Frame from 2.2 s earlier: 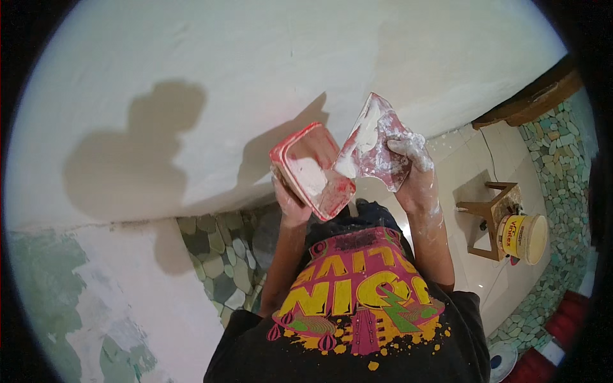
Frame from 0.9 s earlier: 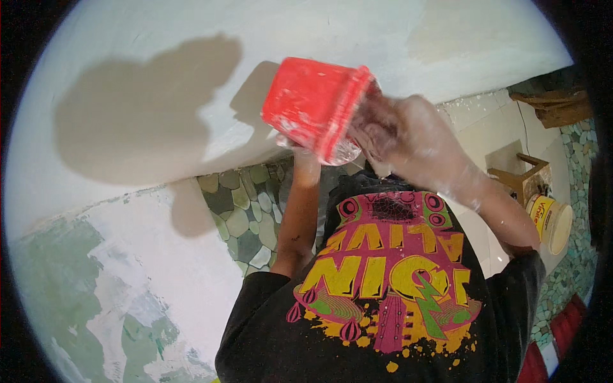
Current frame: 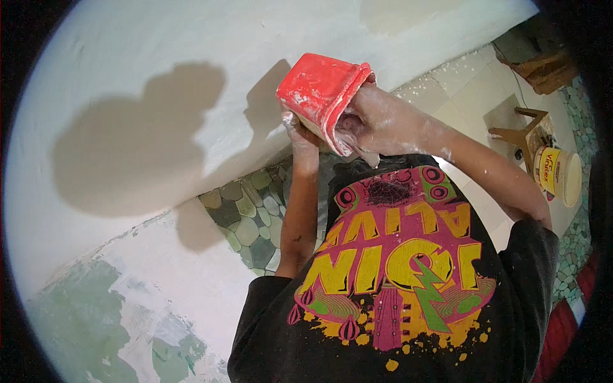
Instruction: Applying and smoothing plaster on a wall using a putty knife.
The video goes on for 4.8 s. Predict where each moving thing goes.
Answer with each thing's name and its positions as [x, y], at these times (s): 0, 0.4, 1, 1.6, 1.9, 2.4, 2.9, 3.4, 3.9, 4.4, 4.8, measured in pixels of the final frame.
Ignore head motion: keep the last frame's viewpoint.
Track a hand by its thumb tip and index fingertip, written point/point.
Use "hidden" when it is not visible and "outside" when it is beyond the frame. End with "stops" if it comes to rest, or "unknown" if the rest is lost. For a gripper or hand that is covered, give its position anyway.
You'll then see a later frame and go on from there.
red plastic plaster tub: [324, 101] [333, 94] [335, 118] [337, 122] [339, 124] [342, 123] [344, 123] [351, 130] [353, 126] [349, 127] [348, 130]
plaster-covered flat putty scraper: [352, 132] [389, 109] outside hidden outside hidden outside hidden hidden outside outside
left hand: [273, 115]/[293, 82] [294, 76]/[317, 69] [293, 109]/[326, 89] [296, 113]/[331, 92] [297, 115]/[328, 95] [302, 111]/[332, 96] [306, 111]/[339, 94] [310, 115]/[344, 100] [314, 110]/[348, 98] [311, 115]/[335, 102] [310, 120]/[337, 102]
right hand: [343, 134]/[317, 107] [397, 100]/[386, 88] [460, 2]/outside unknown

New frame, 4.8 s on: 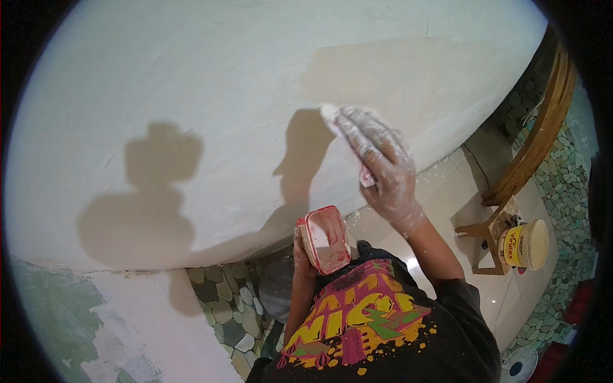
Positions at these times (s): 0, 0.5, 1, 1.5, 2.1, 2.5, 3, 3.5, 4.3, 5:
red plastic plaster tub: [325, 239] [326, 236] [321, 240] [321, 239] [320, 247] [319, 247] [320, 244] [319, 248] [315, 247] [313, 252]
plaster-covered flat putty scraper: [352, 131] [354, 148] [360, 105] [337, 135] [349, 170] [362, 129] [342, 132] [349, 172] [318, 138] [363, 155]
left hand: [297, 229]/[320, 216] [297, 222]/[321, 212] [293, 227]/[316, 218] [291, 228]/[311, 219] [291, 233]/[313, 223] [289, 237]/[310, 227] [290, 232]/[310, 223] [290, 235]/[309, 226] [286, 237]/[305, 226] [285, 243]/[305, 233]
right hand: [368, 155]/[345, 119] [357, 172]/[344, 146] [359, 128]/[363, 93] [345, 167]/[325, 134] [349, 192]/[340, 168] [357, 156]/[358, 124] [343, 164]/[329, 131] [353, 192]/[341, 166] [325, 166]/[317, 128] [360, 178]/[354, 156]

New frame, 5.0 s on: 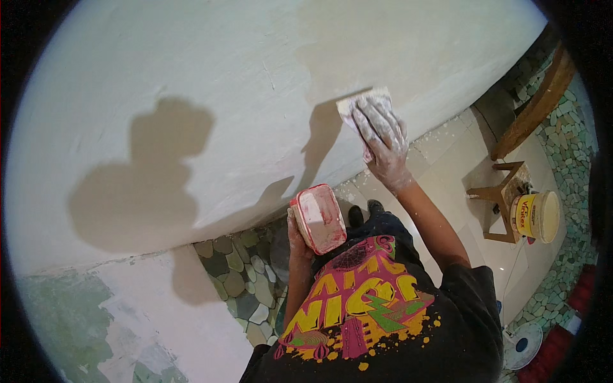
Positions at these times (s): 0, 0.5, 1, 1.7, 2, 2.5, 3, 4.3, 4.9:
red plastic plaster tub: [319, 218] [323, 215] [323, 218] [320, 215] [319, 210] [317, 212] [315, 206] [307, 207] [304, 210]
plaster-covered flat putty scraper: [364, 112] [356, 128] [358, 99] [336, 109] [336, 127] [336, 101] [370, 117] [328, 130] [343, 129]
left hand: [288, 211]/[309, 198] [293, 203]/[312, 193] [291, 209]/[311, 195] [289, 206]/[310, 191] [288, 201]/[310, 187] [287, 204]/[307, 191] [285, 197]/[307, 185] [278, 201]/[295, 188] unknown
right hand: [362, 137]/[354, 114] [355, 145]/[347, 127] [359, 121]/[355, 99] [341, 135]/[329, 105] [351, 149]/[338, 122] [355, 121]/[344, 92] [377, 129]/[366, 109] [338, 150]/[331, 127] [341, 152]/[332, 133]

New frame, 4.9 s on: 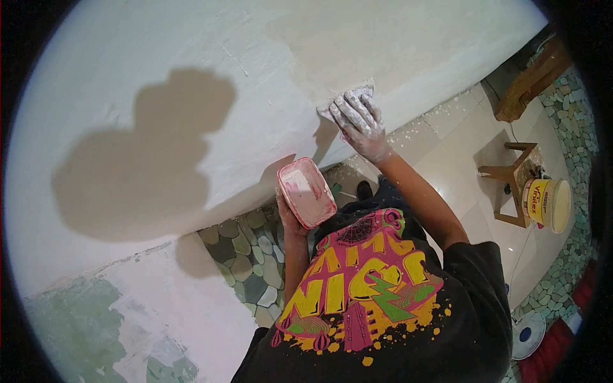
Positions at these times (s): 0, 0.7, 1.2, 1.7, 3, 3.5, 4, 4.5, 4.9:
plaster-covered flat putty scraper: [345, 105] [383, 97] [358, 116] [334, 114] [327, 112] [364, 117] [357, 131] [325, 123] [351, 103]
right hand: [344, 129]/[333, 110] [375, 109]/[374, 92] [359, 134]/[354, 108] [343, 139]/[335, 108] [337, 131]/[331, 103] [363, 141]/[353, 121] [364, 146]/[355, 124] [331, 140]/[328, 117] [349, 129]/[346, 99]

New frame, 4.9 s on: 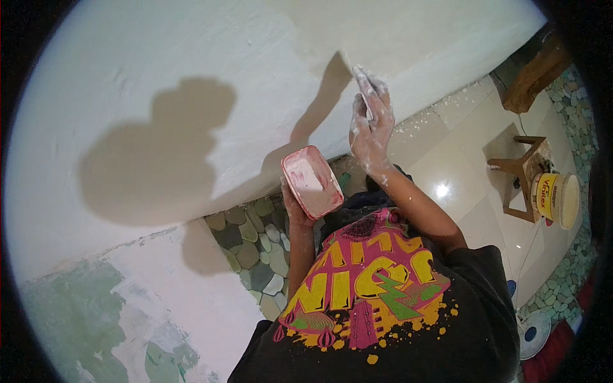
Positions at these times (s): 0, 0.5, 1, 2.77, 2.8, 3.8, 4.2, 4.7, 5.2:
red plastic plaster tub: [312, 182] [306, 183] [309, 175] [315, 161] [316, 162] [318, 166] [314, 165] [315, 176] [304, 196]
plaster-covered flat putty scraper: [359, 82] [356, 89] [324, 115] [334, 197] [335, 198] [336, 191] [364, 178] [392, 101] [342, 117]
left hand: [283, 180]/[299, 165] [276, 186]/[292, 168] [273, 175]/[289, 154] [266, 181]/[285, 150] [268, 179]/[287, 149] [282, 168]/[309, 147] [276, 167]/[300, 141] [279, 179]/[297, 157] [273, 205]/[287, 179]
right hand: [358, 108]/[354, 78] [348, 121]/[337, 88] [337, 135]/[331, 117] [343, 188]/[319, 176] [345, 188]/[321, 177] [352, 188]/[338, 166] [379, 174]/[369, 151] [394, 118]/[396, 96] [347, 131]/[348, 107]

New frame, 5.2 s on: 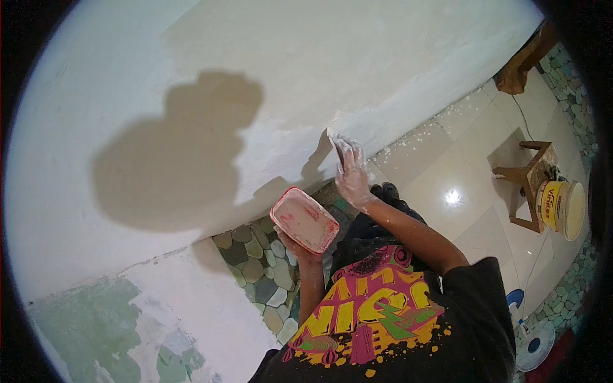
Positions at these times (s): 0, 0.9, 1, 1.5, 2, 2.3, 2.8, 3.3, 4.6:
red plastic plaster tub: [305, 220] [307, 206] [311, 204] [317, 210] [315, 221] [317, 216] [318, 218] [319, 219] [313, 225]
plaster-covered flat putty scraper: [338, 147] [380, 144] [387, 137] [342, 148] [373, 116] [340, 134] [337, 130] [351, 116] [378, 108]
left hand: [276, 229]/[289, 205] [275, 207]/[294, 190] [281, 199]/[302, 185] [288, 200]/[307, 187] [287, 218]/[304, 203] [290, 211]/[307, 197] [290, 214]/[309, 199] [291, 216]/[309, 201] [288, 221]/[304, 207]
right hand: [343, 161]/[343, 138] [379, 152]/[381, 138] [390, 146]/[392, 134] [346, 162]/[340, 144] [374, 134]/[372, 112] [350, 152]/[341, 130] [348, 149]/[343, 130] [348, 145]/[347, 121] [370, 123]/[372, 111]

